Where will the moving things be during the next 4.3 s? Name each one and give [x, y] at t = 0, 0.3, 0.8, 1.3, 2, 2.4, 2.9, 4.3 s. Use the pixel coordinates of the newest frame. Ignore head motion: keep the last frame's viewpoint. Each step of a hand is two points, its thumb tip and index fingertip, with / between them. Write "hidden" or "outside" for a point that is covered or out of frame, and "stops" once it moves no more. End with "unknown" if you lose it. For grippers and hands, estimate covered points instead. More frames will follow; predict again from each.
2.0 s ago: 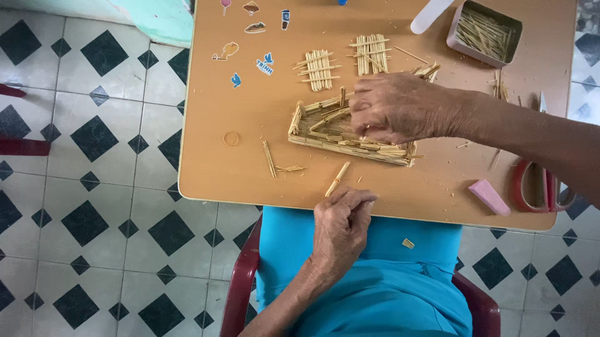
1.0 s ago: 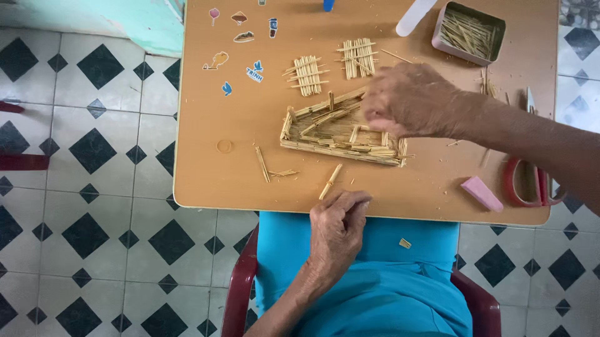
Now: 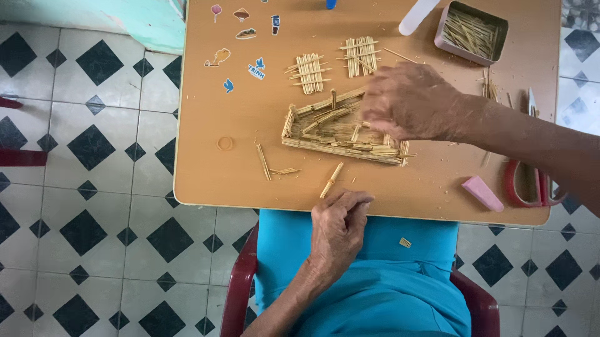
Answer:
right hand: [375, 125]/[377, 121] [359, 136]/[358, 137] [353, 137]/[356, 138] [358, 138]/[360, 136] [352, 138]/[354, 139] [357, 137]/[354, 141] [364, 123]/[359, 128] [374, 128]/[386, 122]

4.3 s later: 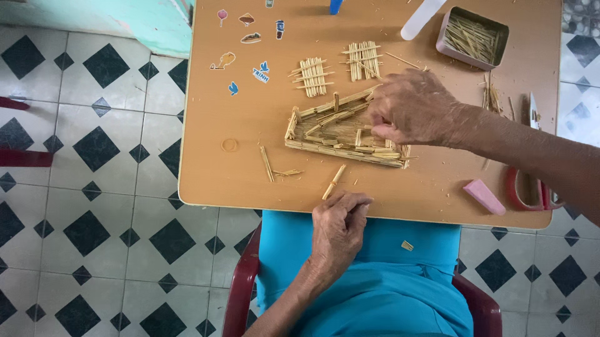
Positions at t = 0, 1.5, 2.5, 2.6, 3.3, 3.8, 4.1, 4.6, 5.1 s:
small flat piece of glued toothpicks: [407, 246] [407, 246] hidden hidden [431, 240] [435, 236] [433, 242] [443, 237] [435, 236]
left hand: [363, 203]/[371, 201] [372, 209]/[380, 203] [379, 251]/[386, 250] [378, 250]/[385, 249] [425, 253]/[424, 236] [441, 246]/[438, 242] [436, 251]/[431, 250] [449, 246]/[447, 248] [431, 242]/[432, 249]
right hand: [377, 131]/[388, 125] [442, 102]/[441, 104] [402, 258]/[402, 248] [403, 250]/[402, 246] [437, 243]/[434, 228] [437, 241]/[442, 223] [432, 248]/[437, 236] [437, 237]/[440, 227] [448, 244]/[445, 237]

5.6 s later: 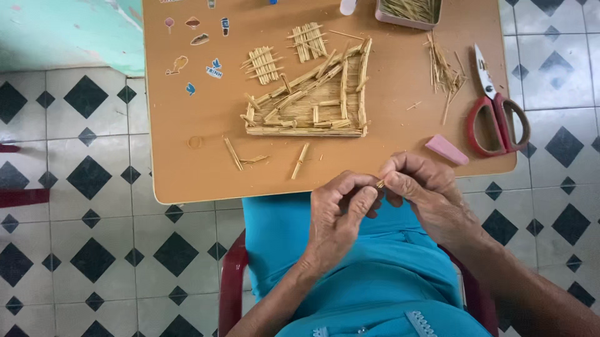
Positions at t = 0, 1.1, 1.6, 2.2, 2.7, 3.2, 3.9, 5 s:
left hand: [373, 187]/[382, 187] [367, 186]/[371, 195] [374, 188]/[375, 198] [376, 189]/[378, 192] [365, 171]/[374, 167] [386, 181]/[388, 183] [376, 182]/[379, 183] [379, 192]/[380, 190]
right hand: [386, 171]/[381, 181] [371, 187]/[370, 187] [378, 191]/[380, 189] [380, 179]/[376, 182] [389, 168]/[391, 185] [390, 192]/[388, 200] [385, 192]/[382, 196] [389, 194]/[389, 206]

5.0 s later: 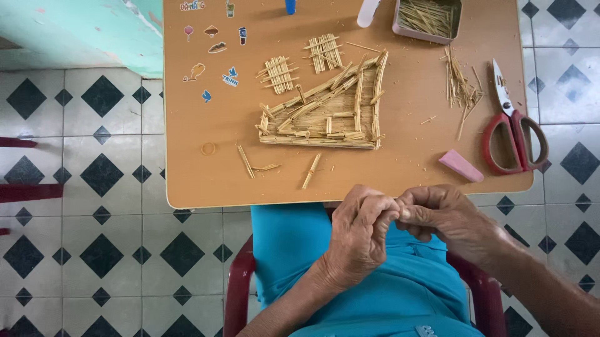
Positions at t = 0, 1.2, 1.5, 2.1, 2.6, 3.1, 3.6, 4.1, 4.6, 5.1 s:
small flat piece of glued toothpicks: hidden [386, 212] [374, 203] [376, 196] [374, 197] [369, 188] [359, 181] [350, 174] hidden hidden
left hand: [394, 209]/[394, 207] [380, 213]/[380, 208] [370, 201]/[373, 197] [372, 194]/[372, 191] [372, 193]/[372, 192] [360, 188]/[365, 188] [360, 182]/[363, 184] [344, 178]/[356, 176] [350, 173]/[350, 182] [325, 177]/[343, 169]
right hand: [402, 209]/[401, 221] [392, 208]/[389, 221] [382, 218]/[389, 201] [378, 199]/[380, 200] [376, 198]/[386, 210] [367, 192]/[377, 188] [365, 180]/[366, 173] [348, 172]/[352, 167] [354, 171]/[354, 161] [365, 128]/[373, 139]

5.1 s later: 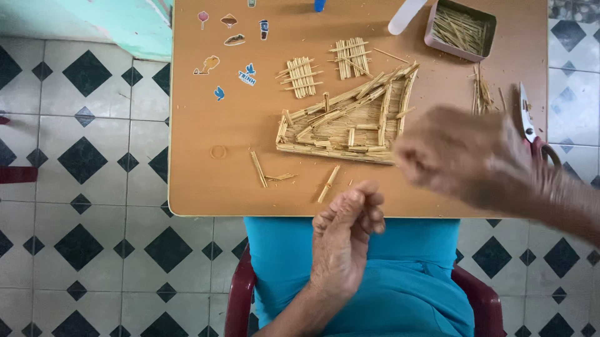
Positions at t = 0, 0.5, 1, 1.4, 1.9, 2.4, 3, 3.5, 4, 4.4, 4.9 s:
left hand: [356, 196]/[374, 187] [379, 213]/[394, 212] [381, 209]/[397, 211] [385, 210]/[399, 212] [381, 207]/[396, 209] [323, 202]/[342, 197] [262, 200]/[277, 186] stops
right hand: [406, 148]/[413, 160] [373, 87]/[390, 106] [365, 95]/[368, 106] [361, 100]/[371, 108] [369, 102]/[384, 115] [374, 107]/[382, 119] [370, 108]/[383, 119] [378, 105]/[386, 118] [369, 109]/[383, 122] [366, 112]/[380, 126] [364, 112]/[373, 119]

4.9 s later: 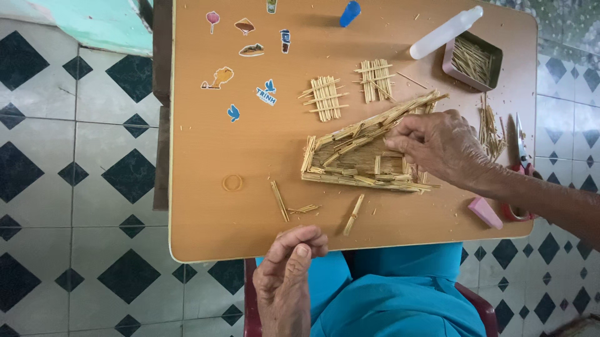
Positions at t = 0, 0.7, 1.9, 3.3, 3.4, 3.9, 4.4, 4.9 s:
left hand: [304, 246]/[315, 229] [311, 248]/[315, 230] [464, 331]/[480, 310] [507, 119]/[420, 98] [506, 128]/[445, 96] [401, 160]/[379, 173] [407, 160]/[377, 172] [396, 162]/[367, 170]
right hand: [390, 140]/[398, 148] [392, 140]/[401, 145] [464, 297]/[440, 253] [484, 152]/[460, 149] [463, 153]/[444, 155] [450, 149]/[430, 156] [415, 152]/[398, 158] [412, 150]/[387, 144]

